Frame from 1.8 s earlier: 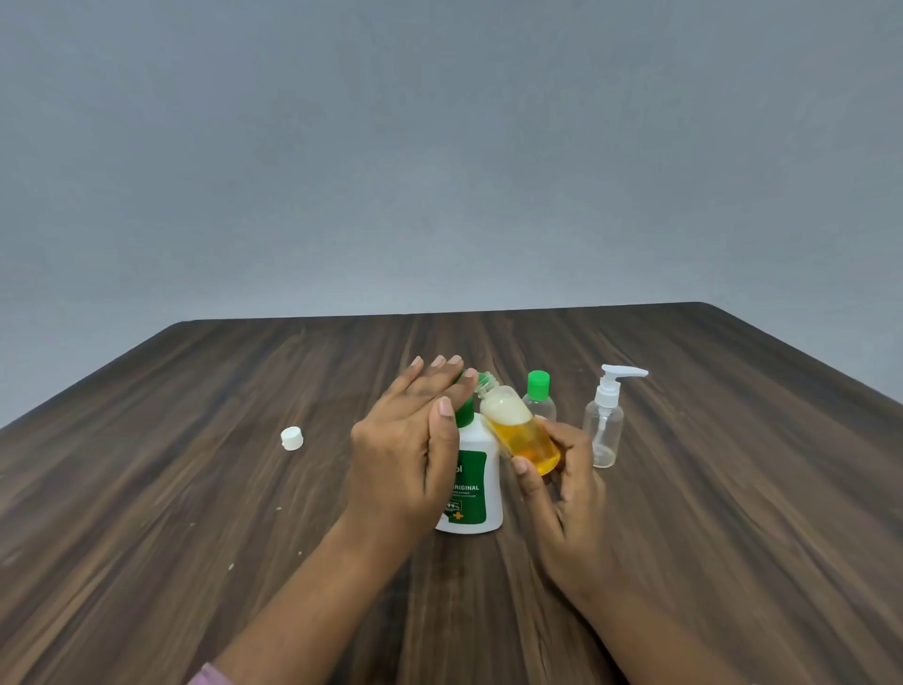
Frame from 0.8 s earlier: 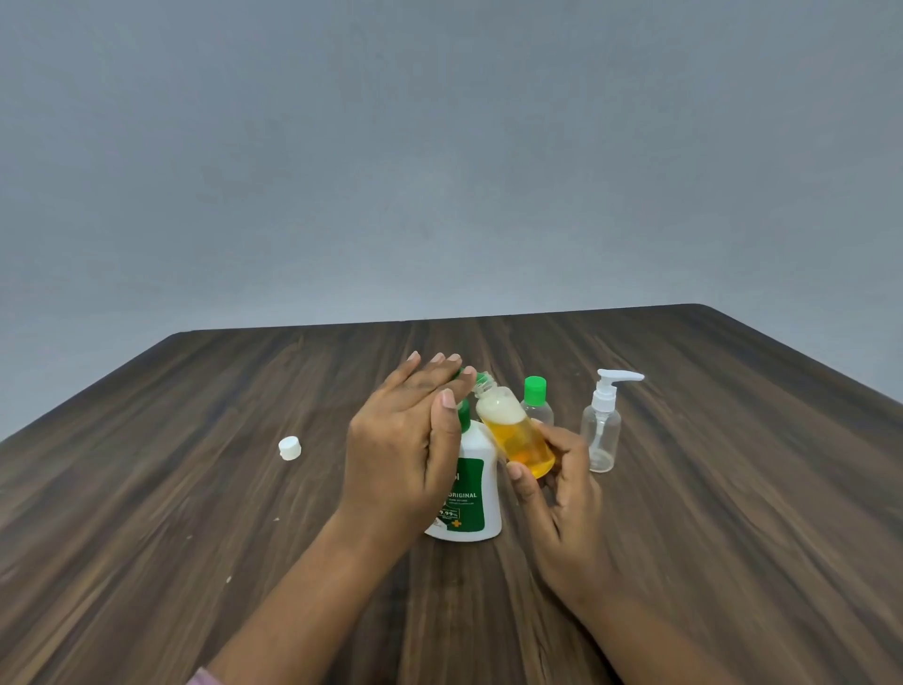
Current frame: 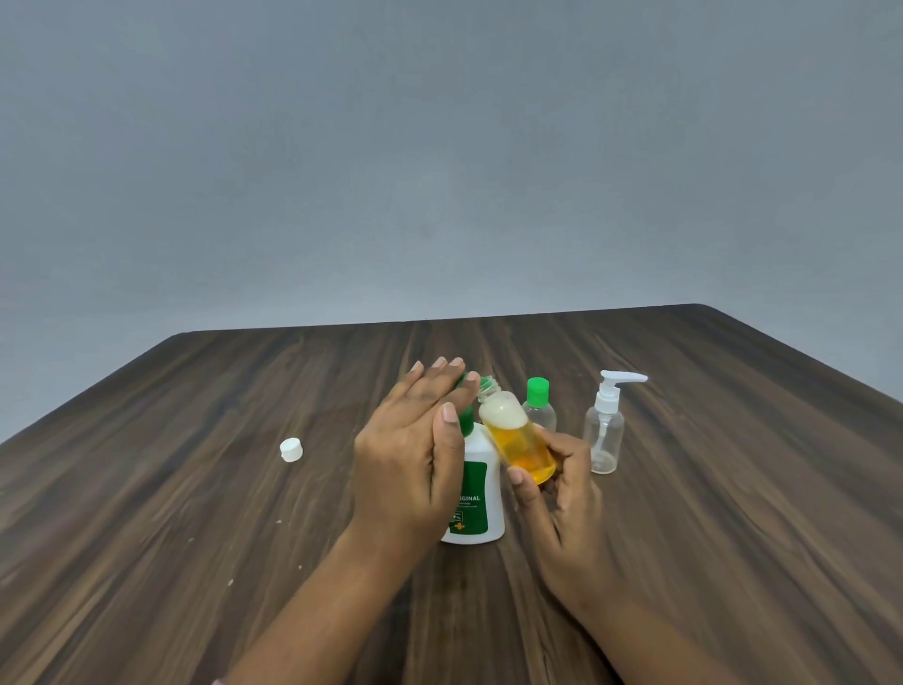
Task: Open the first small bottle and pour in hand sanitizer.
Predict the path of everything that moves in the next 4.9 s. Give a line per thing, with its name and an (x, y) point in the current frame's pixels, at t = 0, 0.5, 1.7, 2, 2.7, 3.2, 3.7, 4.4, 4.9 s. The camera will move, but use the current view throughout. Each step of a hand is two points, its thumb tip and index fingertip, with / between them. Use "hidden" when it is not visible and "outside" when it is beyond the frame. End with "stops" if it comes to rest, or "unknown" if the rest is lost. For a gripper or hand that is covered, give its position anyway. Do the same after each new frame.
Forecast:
white bottle cap: (291, 449) (291, 449) (291, 449) (291, 449) (291, 449) (291, 449) (325, 415) (406, 333) (525, 380)
left hand: (435, 398)/(463, 374) (435, 387)/(465, 369) (432, 406)/(463, 382) (435, 385)/(466, 369) (435, 390)/(463, 365) (361, 373)/(359, 337) (299, 465)/(314, 439) (426, 334)/(405, 308) (558, 374)/(523, 367)
right hand: (513, 466)/(524, 436) (514, 465)/(524, 436) (513, 467)/(523, 437) (515, 466)/(524, 432) (521, 460)/(512, 418) (528, 468)/(528, 434) (522, 471)/(521, 438) (515, 475)/(523, 437) (526, 474)/(532, 437)

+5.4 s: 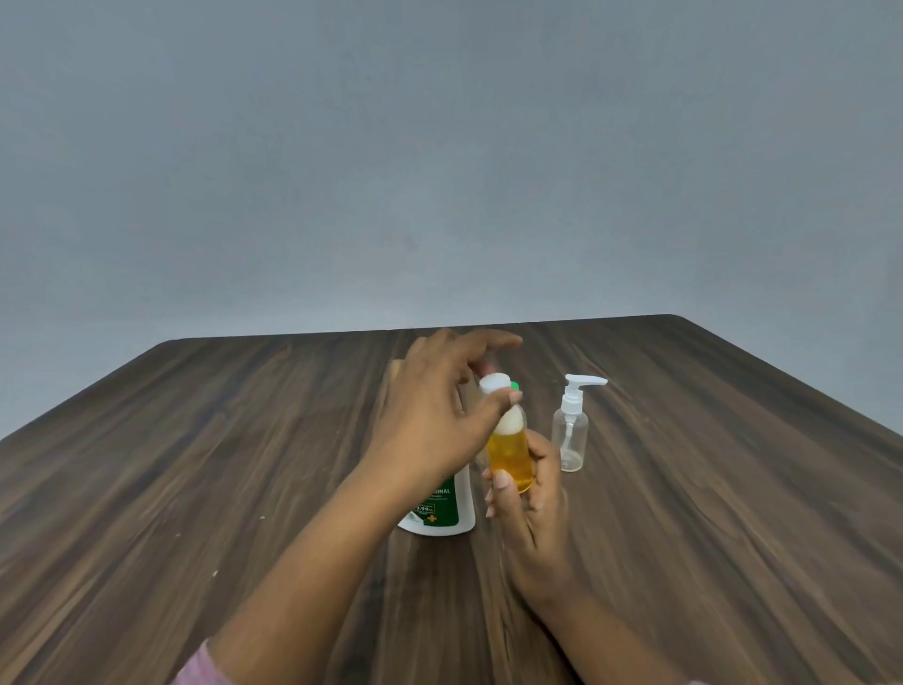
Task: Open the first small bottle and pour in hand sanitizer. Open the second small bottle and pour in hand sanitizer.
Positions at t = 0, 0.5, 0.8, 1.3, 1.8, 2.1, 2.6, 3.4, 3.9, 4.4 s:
small clear bottle of amber liquid: (506, 443) (508, 443) (511, 444) (523, 457) (563, 404) (519, 451) (468, 424) stops
white bottle cap: (495, 384) (500, 387) (503, 388) (518, 398) (574, 353) (536, 416) (465, 400) stops
clear oval bottle: (501, 418) (501, 418) (501, 418) (501, 418) (501, 418) (501, 418) (501, 418) (528, 377) (604, 418) (602, 417)
green bottle cap: (515, 387) (515, 387) (515, 387) (515, 387) (515, 387) (515, 387) (515, 387) (515, 387) (515, 387) (540, 392)
left hand: (523, 383)/(529, 337) (506, 395)/(515, 356) (512, 393)/(521, 353) (573, 417)/(537, 392) (455, 315)/(460, 290) (313, 422)/(344, 405) (340, 434)/(371, 427) (340, 438)/(374, 437) stops
right hand: (499, 469)/(502, 432) (501, 464)/(502, 432) (504, 468)/(503, 431) (522, 475)/(517, 430) (550, 427)/(541, 406) (498, 473)/(509, 453) (473, 446)/(471, 434) (505, 414)/(501, 358) (508, 415)/(507, 404) (609, 442)/(619, 441)

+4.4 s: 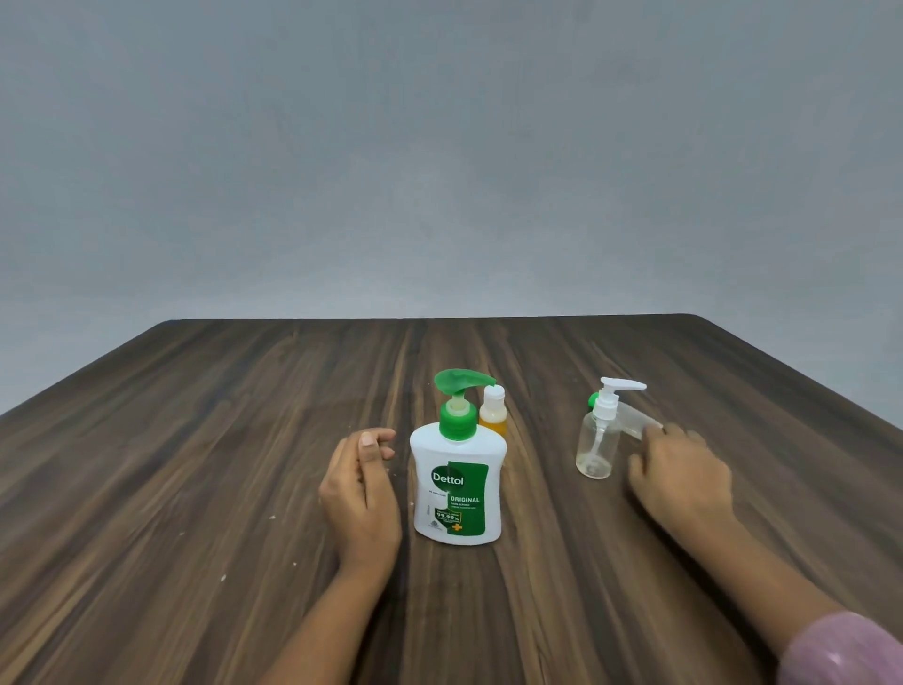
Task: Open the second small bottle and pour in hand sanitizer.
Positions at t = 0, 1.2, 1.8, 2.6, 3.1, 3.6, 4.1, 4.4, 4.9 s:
clear oval bottle: (635, 422) (544, 569) (521, 547) (546, 534) (557, 528) (570, 494) (547, 443) (543, 443) (540, 428)
green bottle cap: (594, 401) (513, 586) (483, 562) (492, 547) (506, 537) (340, 446) (364, 485) (369, 484) (384, 488)
left hand: (359, 436)/(393, 436) (476, 550)/(487, 502) (463, 486)/(456, 512) (500, 532)/(468, 501) (504, 544)/(490, 495) (347, 432)/(336, 405) (369, 472)/(361, 481) (375, 474)/(363, 472) (408, 421)/(402, 384)
right hand: (641, 449)/(650, 448) (513, 574)/(499, 530) (528, 524)/(501, 501) (545, 527)/(519, 487) (555, 525)/(530, 485) (541, 499)/(545, 457) (528, 447)/(548, 416) (530, 452)/(546, 414) (533, 446)/(550, 395)

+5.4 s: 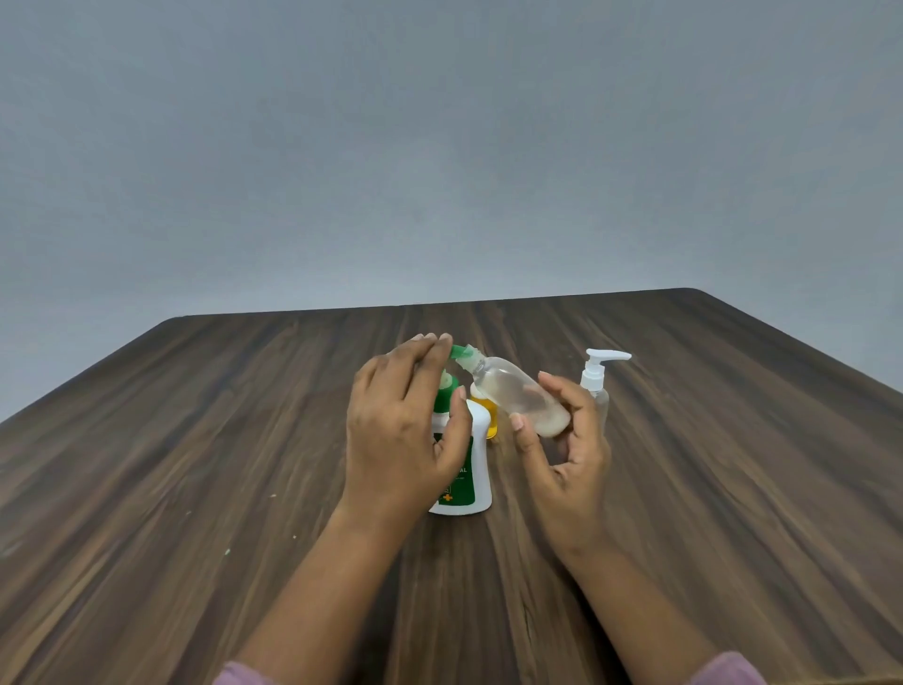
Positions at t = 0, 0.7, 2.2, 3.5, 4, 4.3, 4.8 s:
left hand: (455, 382)/(441, 340) (449, 394)/(440, 352) (444, 384)/(446, 341) (432, 384)/(438, 350) (434, 370)/(440, 339) (435, 384)/(440, 349) (435, 368)/(441, 341)
right hand: (519, 412)/(540, 374) (533, 415)/(540, 380) (501, 430)/(523, 385) (504, 428)/(523, 384) (507, 428)/(522, 380) (510, 427)/(522, 385) (502, 429)/(528, 375)

